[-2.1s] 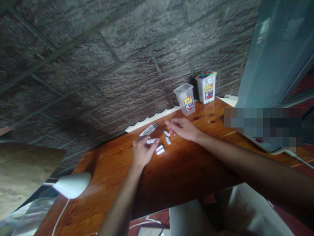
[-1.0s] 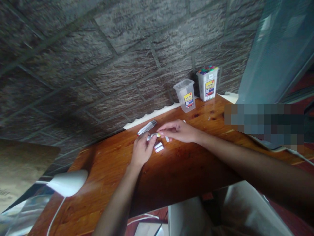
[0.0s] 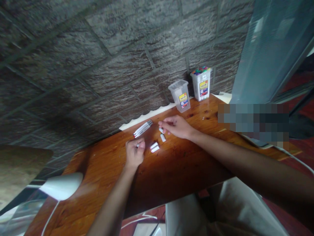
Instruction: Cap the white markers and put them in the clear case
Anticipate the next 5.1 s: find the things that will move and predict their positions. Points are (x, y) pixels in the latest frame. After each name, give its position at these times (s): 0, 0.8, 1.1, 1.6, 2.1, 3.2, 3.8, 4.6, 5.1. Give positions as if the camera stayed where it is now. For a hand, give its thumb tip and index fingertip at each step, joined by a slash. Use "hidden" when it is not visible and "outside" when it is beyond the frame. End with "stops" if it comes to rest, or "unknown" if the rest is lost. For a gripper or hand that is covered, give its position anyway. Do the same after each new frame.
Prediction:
white marker with yellow ends: (138, 145) (141, 134) (153, 126) (149, 131) (144, 140) (134, 133) (153, 134) (156, 132) (160, 127)
left hand: (144, 142)/(139, 152) (127, 131)/(133, 131) (141, 133)/(143, 129) (144, 136)/(149, 135) (151, 138)/(146, 146) (138, 134)/(141, 134) (153, 141)/(153, 132) (152, 138)/(150, 131) (155, 140)/(156, 136)
right hand: (159, 124)/(161, 130) (157, 133)/(156, 133) (164, 112)/(162, 114) (156, 129)/(149, 126) (162, 120)/(160, 123) (165, 113)/(166, 118) (161, 124)/(160, 126) (163, 117)/(165, 121) (167, 109)/(167, 110)

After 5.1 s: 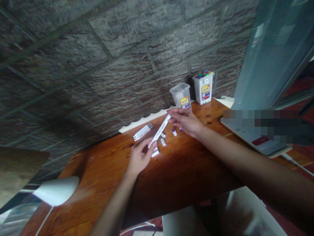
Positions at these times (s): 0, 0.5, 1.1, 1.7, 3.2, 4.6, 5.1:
white marker with yellow ends: (160, 130) (160, 131) (146, 136) (183, 78) (174, 99) stops
white marker with dark purple tips: (144, 133) (144, 133) (144, 133) (144, 133) (146, 133) (165, 128) (175, 112)
white cap with pink end: (154, 151) (154, 151) (154, 151) (154, 151) (154, 151) (155, 149) (148, 139)
left hand: (155, 145)/(156, 140) (155, 146)/(157, 141) (143, 136)/(142, 134) (137, 136)/(144, 140) (143, 139)/(145, 137) (155, 150)/(158, 149) (149, 142)/(151, 138)
right hand: (168, 113)/(168, 113) (167, 114)/(167, 114) (159, 139)/(160, 139) (167, 92)/(173, 87) (166, 113)/(167, 114) (161, 121)/(158, 125) (173, 109)/(170, 105)

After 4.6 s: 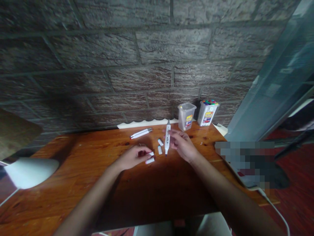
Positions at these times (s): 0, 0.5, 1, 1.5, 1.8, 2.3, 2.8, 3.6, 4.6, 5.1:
white marker with dark purple tips: (167, 138) (180, 126) (175, 136) (169, 140) (179, 131) (175, 137) (176, 136) (173, 141) (176, 137) (176, 131)
white cap with pink end: (150, 154) (148, 142) (153, 146) (153, 145) (152, 145) (151, 144) (155, 149) (154, 146) (151, 142) (153, 146)
left hand: (151, 155)/(153, 155) (149, 146)/(151, 142) (153, 150)/(155, 145) (153, 150)/(156, 146) (152, 151)/(155, 145) (153, 150)/(153, 145) (154, 153)/(156, 148) (154, 151)/(158, 148) (150, 146)/(154, 143) (150, 147)/(157, 145)
right hand: (168, 131)/(164, 133) (182, 123)/(179, 119) (165, 138)/(163, 137) (160, 145)/(157, 145) (170, 134)/(167, 128) (163, 139)/(165, 138) (165, 137)/(164, 132) (163, 140)/(162, 142) (176, 125)/(173, 126) (166, 134)/(163, 136)

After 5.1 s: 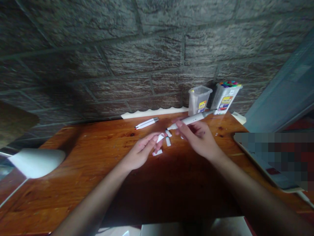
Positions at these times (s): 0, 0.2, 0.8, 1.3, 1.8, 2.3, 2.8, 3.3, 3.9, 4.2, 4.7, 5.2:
white marker with dark purple tips: (191, 119) (189, 123) (193, 118) (185, 129) (193, 118) (189, 120) (180, 126) (175, 130) (172, 128) (175, 126) (180, 123) (177, 142)
left hand: (158, 138)/(166, 137) (158, 138)/(163, 144) (154, 136)/(164, 139) (155, 138)/(160, 146) (157, 138)/(163, 139) (163, 142)/(162, 135) (163, 144)/(162, 138) (162, 143)/(160, 140) (163, 143)/(163, 139) (163, 142)/(163, 138) (161, 141)/(162, 136) (157, 140)/(157, 139)
right hand: (178, 123)/(173, 126) (173, 130)/(170, 129) (180, 122)/(176, 123) (174, 131)/(170, 130) (180, 121)/(180, 127) (179, 121)/(179, 121) (168, 136)/(168, 137) (170, 130)/(168, 141) (168, 135)/(167, 134) (167, 136)/(168, 135) (169, 131)/(170, 131) (177, 148)/(173, 146)

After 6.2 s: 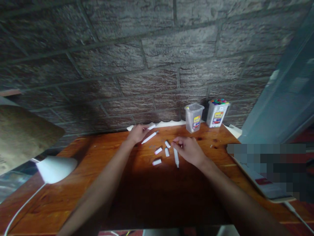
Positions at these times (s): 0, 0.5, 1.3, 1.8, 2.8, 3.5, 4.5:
white marker with teal tips: (149, 128) (170, 138) (177, 135) (183, 128) (190, 131) (187, 133) (184, 133)
white cap with pink end: (156, 162) (156, 162) (159, 163) (162, 142) (163, 142) (163, 159) (162, 161)
white cap with teal end: (167, 152) (167, 152) (167, 152) (167, 152) (167, 152) (167, 152) (163, 142)
left hand: (153, 131)/(153, 132) (166, 144)/(166, 141) (160, 166)/(160, 165) (162, 147)/(165, 143) (161, 146)/(165, 143) (163, 162)/(166, 161) (163, 146)/(165, 141)
right hand: (172, 143)/(171, 144) (169, 140)/(169, 140) (180, 131)/(177, 131) (183, 126)/(181, 127) (178, 132)/(178, 130) (177, 131)/(178, 131) (175, 133)/(177, 134)

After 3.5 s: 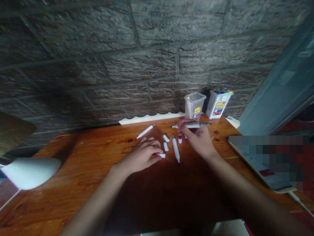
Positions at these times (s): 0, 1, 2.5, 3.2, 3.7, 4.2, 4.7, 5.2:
white marker with teal tips: (191, 125) (188, 125) (146, 119) (166, 130) (160, 129) (170, 141) (172, 150) (165, 143)
white cap with teal end: (166, 146) (162, 136) hidden hidden (145, 134) (155, 147) (159, 153) (154, 145)
white cap with teal end: (166, 138) (166, 138) hidden (181, 111) (176, 124) (185, 136) (187, 147) (179, 141)
left hand: (162, 158)/(165, 156) (162, 140)/(164, 135) (152, 132)/(152, 130) (164, 140)/(162, 139) (154, 137)/(156, 133) (164, 146)/(162, 151) (171, 155)/(169, 157) (165, 149)/(163, 143)

